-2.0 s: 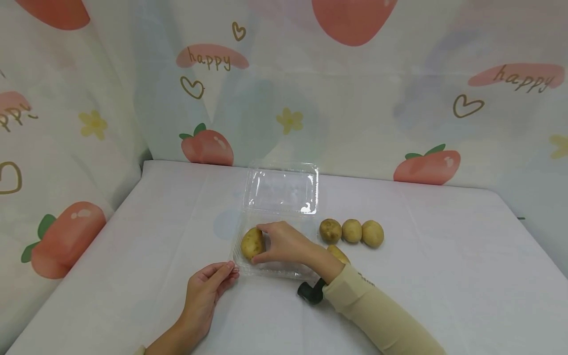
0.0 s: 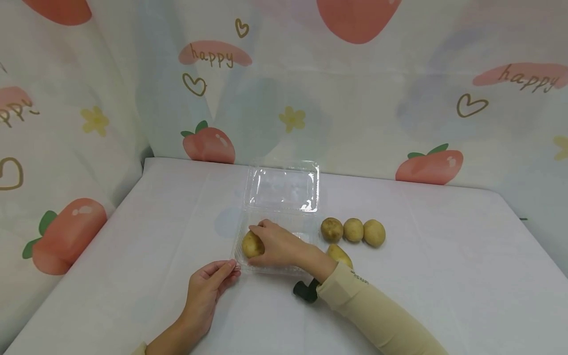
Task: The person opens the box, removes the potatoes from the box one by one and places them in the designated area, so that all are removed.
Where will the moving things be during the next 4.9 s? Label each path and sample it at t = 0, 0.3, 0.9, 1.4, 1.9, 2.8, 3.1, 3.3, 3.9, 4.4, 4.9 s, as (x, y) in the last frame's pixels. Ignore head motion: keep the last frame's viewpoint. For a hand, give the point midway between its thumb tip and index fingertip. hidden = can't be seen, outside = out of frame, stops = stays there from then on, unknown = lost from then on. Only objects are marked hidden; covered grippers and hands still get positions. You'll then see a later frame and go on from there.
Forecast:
oval yellow potato: (254, 245) (253, 246) (265, 237) (280, 236) (306, 237) (343, 252) (357, 253) (362, 256) (364, 260) stops
right hand: (260, 245) (261, 247) (273, 238) (287, 237) (312, 238) (350, 249) (363, 252) (368, 254) (370, 258) (369, 260) (368, 263)

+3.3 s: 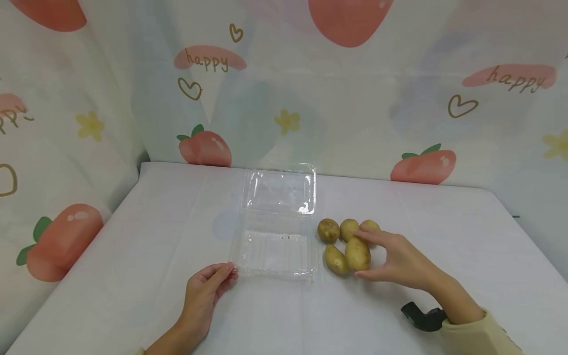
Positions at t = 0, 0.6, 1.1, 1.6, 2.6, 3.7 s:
left hand: (244, 265) (244, 265) (244, 265) (244, 264) (244, 264) (242, 252)
right hand: (364, 254) (366, 257) (365, 259) (364, 262) (366, 263) (381, 262)

